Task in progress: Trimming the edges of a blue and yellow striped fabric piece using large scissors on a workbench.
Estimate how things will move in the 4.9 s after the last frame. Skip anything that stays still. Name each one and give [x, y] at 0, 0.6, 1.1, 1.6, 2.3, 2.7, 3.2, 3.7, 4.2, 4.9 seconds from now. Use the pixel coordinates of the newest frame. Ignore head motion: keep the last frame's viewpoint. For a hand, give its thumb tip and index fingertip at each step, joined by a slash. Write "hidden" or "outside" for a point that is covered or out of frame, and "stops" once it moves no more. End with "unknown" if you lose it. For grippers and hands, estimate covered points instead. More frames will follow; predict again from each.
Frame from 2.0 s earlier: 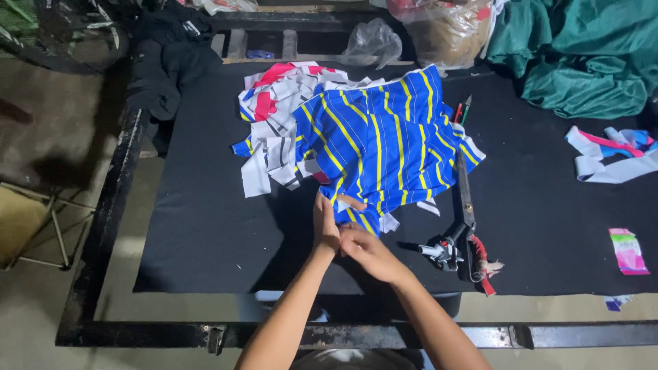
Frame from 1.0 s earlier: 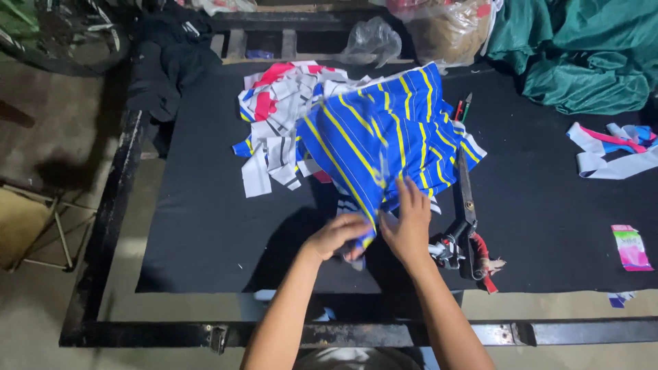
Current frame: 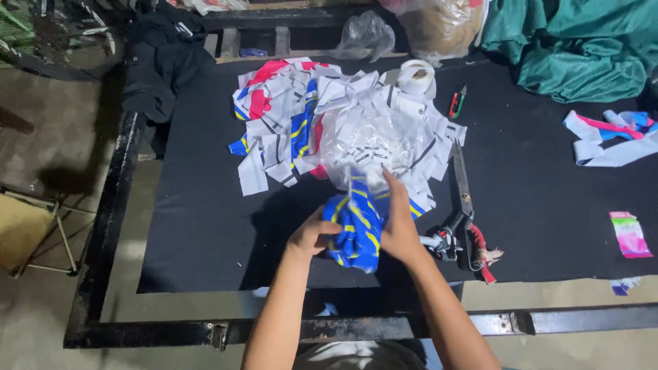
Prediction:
blue and yellow striped fabric: [355, 228] [346, 233] [384, 222] [408, 114] [434, 134] [394, 140] [400, 148] [394, 127] [342, 135] [344, 135]
left hand: [349, 223]/[351, 208] [296, 162]/[281, 168] [295, 230]/[279, 224] [291, 104]/[276, 86] [364, 168]/[362, 161] [317, 143]/[312, 134] [341, 157]/[329, 141] [328, 154]/[330, 146] [291, 151]/[288, 149] [295, 145]/[291, 142]
right hand: [359, 221]/[376, 185] [404, 220]/[420, 211] [547, 179]/[548, 171] [441, 63]/[457, 30] [396, 96]/[397, 96] [329, 129]/[328, 134] [348, 110]/[345, 102] [365, 34]/[363, 21] [307, 83]/[306, 74] [418, 72]/[452, 45]

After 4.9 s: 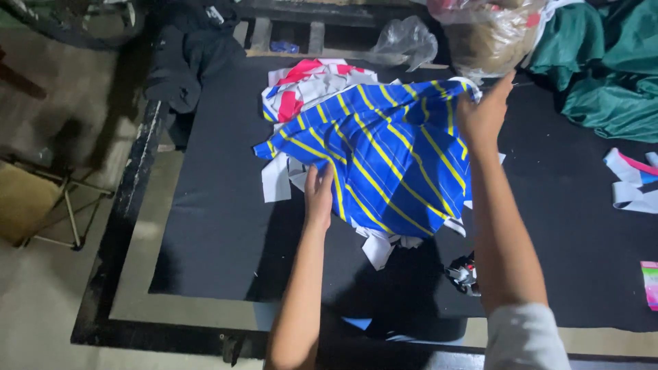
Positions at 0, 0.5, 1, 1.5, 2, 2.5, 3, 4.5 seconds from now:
blue and yellow striped fabric: [382, 154] [393, 153] [400, 191] [395, 195] [403, 234] [398, 225] [407, 194] [423, 165]
left hand: [333, 162]/[326, 156] [339, 166]/[342, 172] [345, 188]/[328, 189] [334, 144]/[332, 129] [318, 220]/[317, 208] [380, 173]/[379, 161] [330, 133]/[330, 125] [361, 190]/[359, 189]
right hand: [468, 97]/[510, 73] [487, 158]/[488, 158] [455, 250]/[459, 251] [451, 149]/[452, 134] [493, 215]/[472, 205] [429, 167]/[427, 170] [529, 119]/[523, 122] [433, 192]/[460, 172]

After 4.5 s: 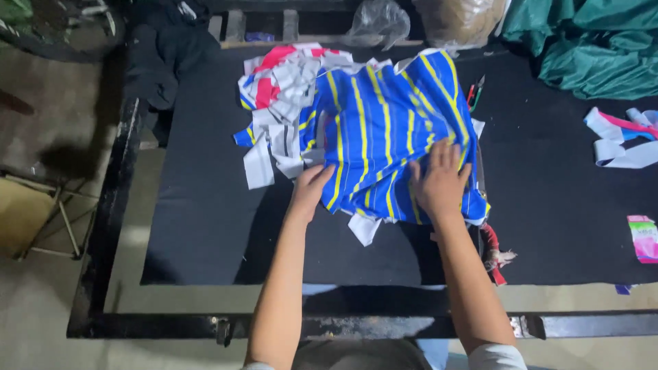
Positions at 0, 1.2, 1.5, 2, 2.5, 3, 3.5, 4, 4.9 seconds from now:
blue and yellow striped fabric: [396, 139] [405, 144] [401, 141] [397, 137] [397, 134] [398, 136] [384, 136] [385, 135] [381, 139]
large tailor's scissors: [484, 226] [484, 226] [484, 226] [484, 226] [484, 226] [484, 226] [484, 226] [478, 206] [475, 210]
left hand: [335, 167]/[335, 167] [357, 195]/[349, 206] [356, 191]/[347, 202] [346, 167]/[353, 165] [352, 156]/[347, 177] [350, 165]/[343, 181] [340, 159]/[340, 171] [325, 149]/[328, 167] [325, 160]/[332, 164]
right hand: [410, 166]/[435, 144] [333, 125]/[345, 90] [325, 128]/[340, 100] [372, 50]/[372, 45] [384, 50]/[387, 49] [351, 67]/[353, 68] [378, 83]/[384, 71] [457, 229]/[469, 222] [461, 240]/[477, 226]

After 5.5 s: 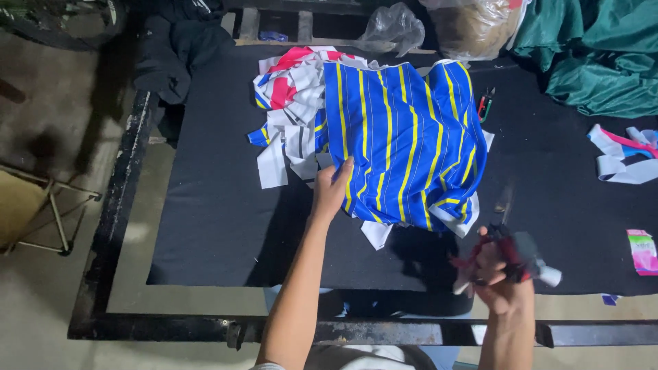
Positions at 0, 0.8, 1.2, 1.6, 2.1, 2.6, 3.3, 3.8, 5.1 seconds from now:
large tailor's scissors: [502, 234] [386, 278] [378, 262] [380, 264] [375, 240] [374, 241] [370, 242] [376, 233] [373, 233]
left hand: [351, 162]/[354, 164] [356, 161]/[357, 162] [346, 161]/[346, 154] [345, 160]/[343, 153] [350, 161]/[350, 160] [345, 161]/[342, 151] [335, 151]/[332, 147] [345, 153]/[337, 146] [347, 151]/[349, 149]
right hand: [510, 240]/[480, 232] [436, 340]/[372, 302] [385, 299]/[362, 284] [392, 305]/[367, 287] [378, 277]/[356, 262] [375, 273]/[356, 262] [368, 256]/[362, 258] [368, 263]/[361, 250] [367, 271]/[357, 245]

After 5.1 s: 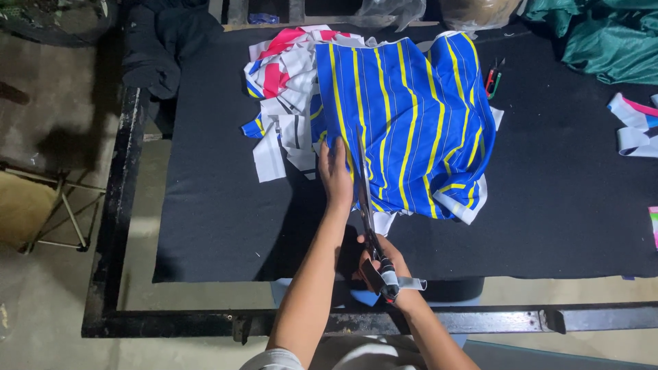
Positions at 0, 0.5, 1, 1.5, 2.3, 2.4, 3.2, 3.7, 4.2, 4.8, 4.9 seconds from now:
left hand: [339, 142]/[343, 138] [339, 144]/[340, 140] [334, 140]/[337, 135] [331, 143]/[325, 132] [335, 142]/[332, 136] [334, 143]/[331, 139] [341, 139]/[341, 134] stops
right hand: [366, 264]/[356, 237] [365, 259]/[355, 235] [359, 246]/[354, 228] [374, 254]/[356, 235] [370, 261]/[353, 232] [370, 261]/[353, 233] [355, 250]/[354, 224] [356, 254]/[356, 232] [363, 248]/[357, 232] stops

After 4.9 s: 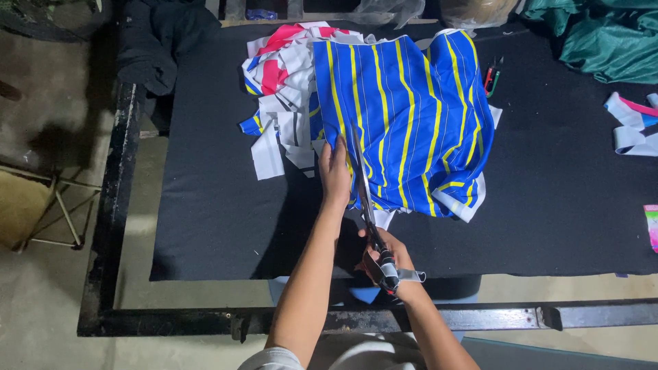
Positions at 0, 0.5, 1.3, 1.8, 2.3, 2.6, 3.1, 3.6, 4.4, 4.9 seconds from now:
large tailor's scissors: [369, 220] [369, 219] [371, 219] [370, 212] [370, 215] [371, 217] [369, 217] [369, 219] [368, 221] [438, 257]
left hand: [342, 135]/[346, 131] [341, 136]/[347, 133] [345, 134]/[343, 132] [346, 134]/[342, 131] [345, 136]/[346, 132] [342, 140]/[343, 135] [342, 137]/[344, 132] [340, 139]/[343, 134] [343, 136]/[344, 130] [310, 132]/[311, 130]
right hand: [365, 249]/[358, 233] [362, 245]/[356, 236] [392, 266]/[355, 232] [379, 253]/[360, 226] [386, 265]/[361, 228] [375, 259]/[363, 232] [368, 247]/[360, 236] [361, 244]/[357, 236] [361, 247]/[355, 236] [426, 275]/[431, 250]

